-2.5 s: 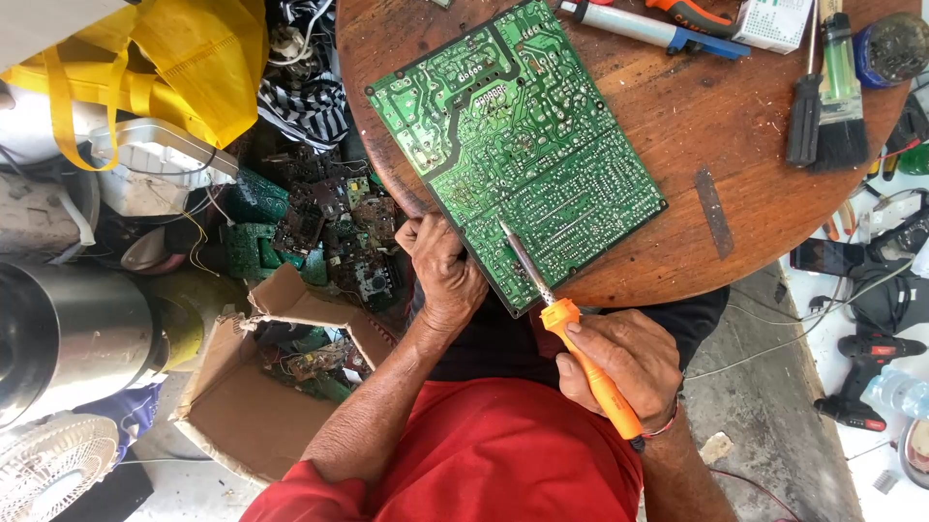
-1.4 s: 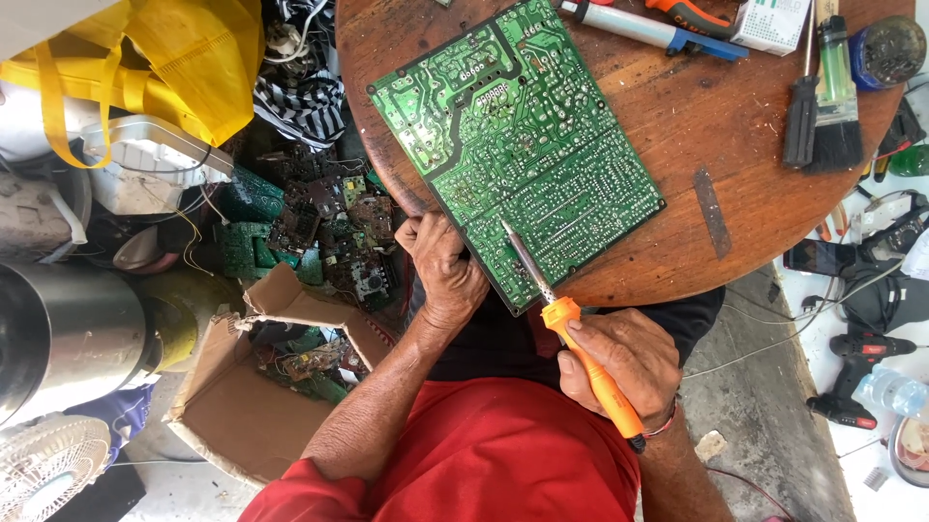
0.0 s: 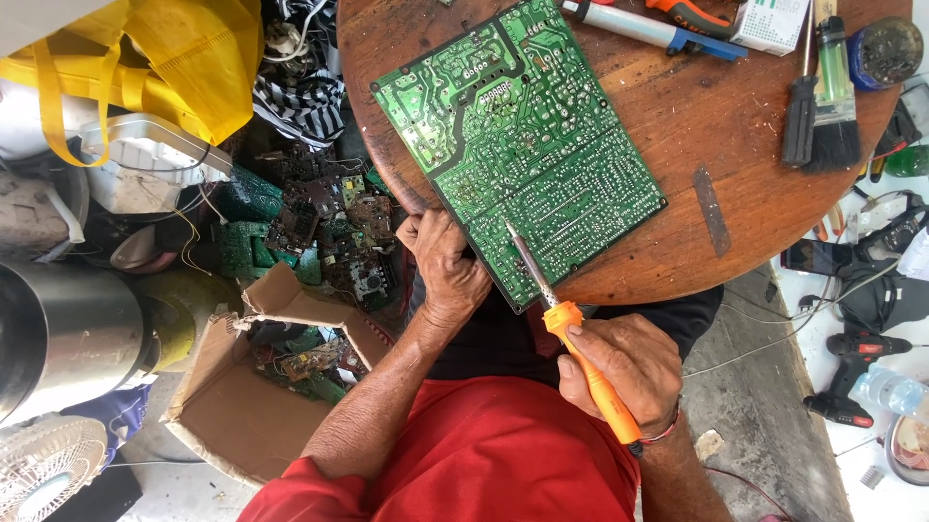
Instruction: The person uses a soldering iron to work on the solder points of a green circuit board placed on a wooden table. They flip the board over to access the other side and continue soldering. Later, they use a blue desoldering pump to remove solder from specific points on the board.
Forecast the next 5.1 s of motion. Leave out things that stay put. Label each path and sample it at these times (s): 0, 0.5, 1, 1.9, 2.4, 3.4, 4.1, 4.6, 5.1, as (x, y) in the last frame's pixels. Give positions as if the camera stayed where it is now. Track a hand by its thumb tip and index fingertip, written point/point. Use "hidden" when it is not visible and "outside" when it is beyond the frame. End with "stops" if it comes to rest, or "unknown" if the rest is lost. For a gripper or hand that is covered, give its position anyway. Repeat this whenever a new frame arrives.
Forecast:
large green circuit board: (517, 151) (518, 151) (518, 149) (525, 150) (536, 170) (562, 199) (562, 207) stops
orange soldering iron: (573, 338) (574, 341) (571, 335) (562, 271) (619, 281) (720, 394) (703, 398) stops
left hand: (471, 230)/(475, 247) (469, 233)/(470, 252) (481, 229)/(477, 244) (495, 233)/(487, 248) (526, 245)/(528, 250) (588, 282)/(593, 266) (589, 275)/(583, 274) (591, 283)/(590, 273) (593, 284)/(587, 274)
right hand: (569, 353)/(572, 330) (566, 356)/(569, 333) (559, 349)/(568, 331) (534, 308)/(547, 298) (597, 319)/(610, 308) (715, 429)/(738, 402) (706, 417)/(718, 389) (715, 416)/(722, 387) (715, 416)/(720, 387)

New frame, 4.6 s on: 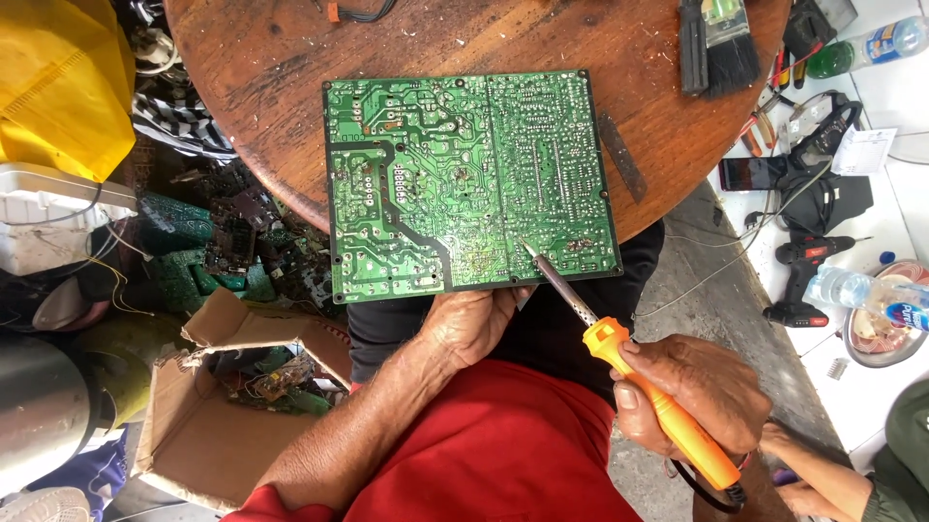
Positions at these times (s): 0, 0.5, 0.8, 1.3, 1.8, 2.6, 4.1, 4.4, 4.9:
orange soldering iron: (623, 361) (622, 361) (622, 360) (620, 360) (622, 356) (637, 342) (622, 359) stops
right hand: (632, 380)/(635, 348) (632, 380)/(633, 349) (632, 377)/(630, 350) (631, 381)/(631, 350) (630, 376)/(630, 345) (645, 362)/(638, 332) (627, 377)/(634, 352) (626, 388)/(633, 357) (625, 385)/(634, 349)

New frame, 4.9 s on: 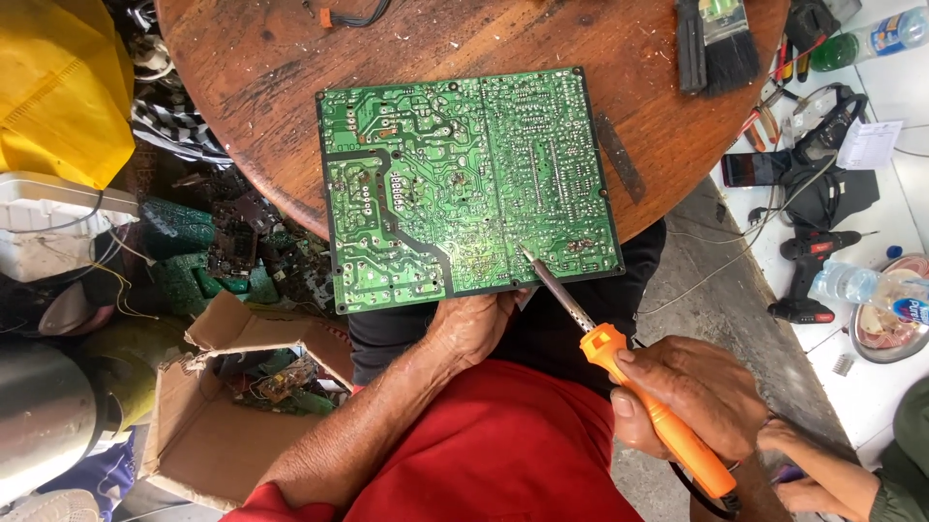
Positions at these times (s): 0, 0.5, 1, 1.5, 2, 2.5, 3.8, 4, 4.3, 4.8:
orange soldering iron: (618, 367) (615, 364) (615, 364) (614, 361) (616, 359) (611, 351) (626, 346) (625, 350) (626, 354) (601, 355)
left hand: (507, 259)/(501, 261) (506, 257)/(502, 244) (500, 257)/(504, 245) (505, 257)/(510, 247) (506, 263)/(493, 255) (496, 253)/(485, 250) (499, 268)/(484, 256) (504, 271)/(492, 250) (495, 252)/(489, 254) (498, 256)/(484, 262)
right hand: (623, 391)/(631, 355) (612, 385)/(609, 356) (612, 383)/(608, 358) (611, 384)/(609, 356) (614, 377)/(617, 350) (608, 371)/(615, 347) (637, 366)/(632, 343) (634, 368)/(629, 343) (632, 375)/(630, 343) (595, 372)/(600, 348)

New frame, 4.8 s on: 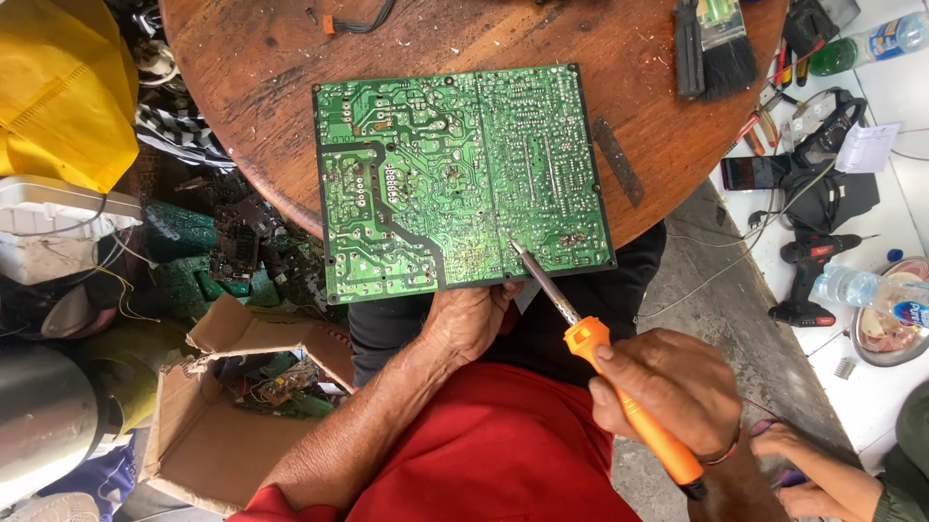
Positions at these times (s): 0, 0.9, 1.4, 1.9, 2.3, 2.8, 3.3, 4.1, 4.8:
orange soldering iron: (599, 357) (614, 356) (617, 355) (644, 306) (690, 302) (584, 250) (582, 252) (631, 331) (618, 367)
left hand: (498, 259)/(485, 265) (492, 250)/(494, 248) (498, 252)/(492, 254) (499, 261)/(491, 261) (498, 265)/(493, 261) (504, 266)/(496, 255) (497, 263)/(488, 253) (493, 264)/(495, 255) (496, 265)/(497, 247)
right hand: (593, 374)/(598, 350) (618, 376)/(623, 353) (622, 373)/(623, 345) (674, 322)/(653, 299) (689, 338)/(668, 328) (566, 281)/(570, 275) (564, 278)/(568, 272) (618, 375)/(642, 347) (614, 376)/(630, 359)

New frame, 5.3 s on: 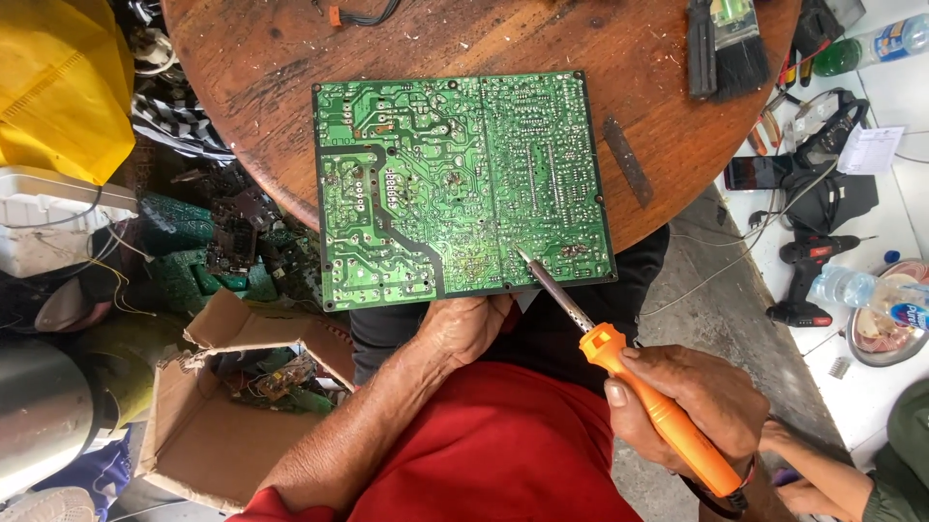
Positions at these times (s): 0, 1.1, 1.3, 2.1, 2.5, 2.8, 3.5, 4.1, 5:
large green circuit board: (460, 188) (459, 181) (457, 180) (451, 154) (451, 144) stops
orange soldering iron: (620, 367) (610, 366) (608, 364) (585, 212) (622, 248) (630, 268) (616, 310) (740, 301) (610, 217)
small black electronic component: hidden hidden hidden (498, 272) (520, 289) (549, 296) (573, 341) hidden hidden
left hand: (498, 263)/(499, 243) (497, 257)/(492, 234) (497, 255)/(494, 232) (491, 271)/(512, 283) (514, 291)/(527, 291) (532, 304)/(549, 311) (566, 352)/(566, 345) outside (356, 197)/(304, 150)
right hand: (616, 377)/(632, 358) (606, 375)/(623, 357) (603, 375)/(618, 358) (560, 245)/(571, 231) (585, 285)/(608, 269) (575, 314)/(613, 308) (577, 347)/(603, 342) (676, 341)/(718, 327) (568, 255)/(588, 235)

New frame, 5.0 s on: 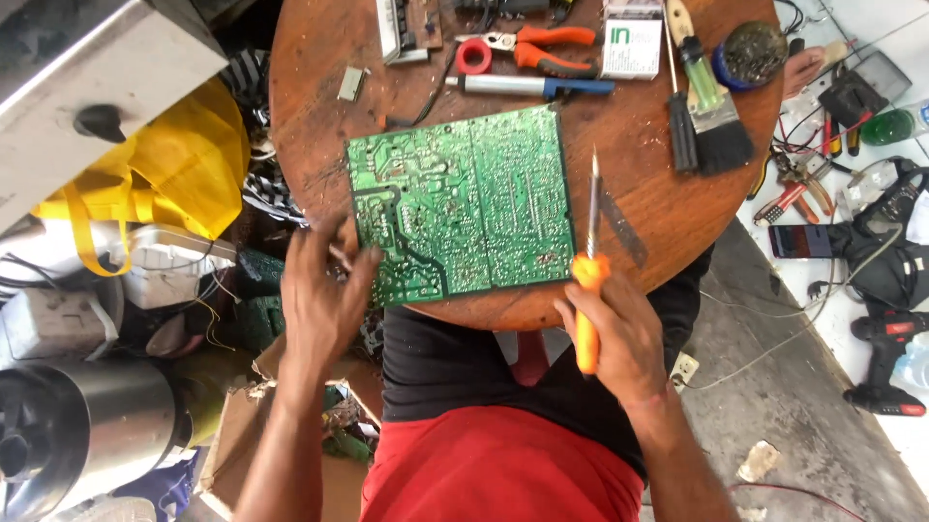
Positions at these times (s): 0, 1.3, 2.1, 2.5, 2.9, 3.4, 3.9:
large green circuit board: (462, 204) (462, 165) (473, 144) (460, 159) (451, 171) stops
orange soldering iron: (589, 270) (671, 147) (682, 138) (673, 161) (659, 175) stops
left hand: (381, 247)/(349, 212) (432, 227)/(409, 190) (497, 194)/(489, 174) (550, 228)/(531, 216) (540, 225)/(543, 238) (517, 218)/(539, 235) (526, 207)/(540, 212)
right hand: (557, 302)/(567, 283) (615, 196)/(660, 176) (622, 189)/(666, 166) (612, 213)/(656, 189) (603, 224)/(646, 204) (597, 223)/(639, 202) (596, 226)/(637, 205)

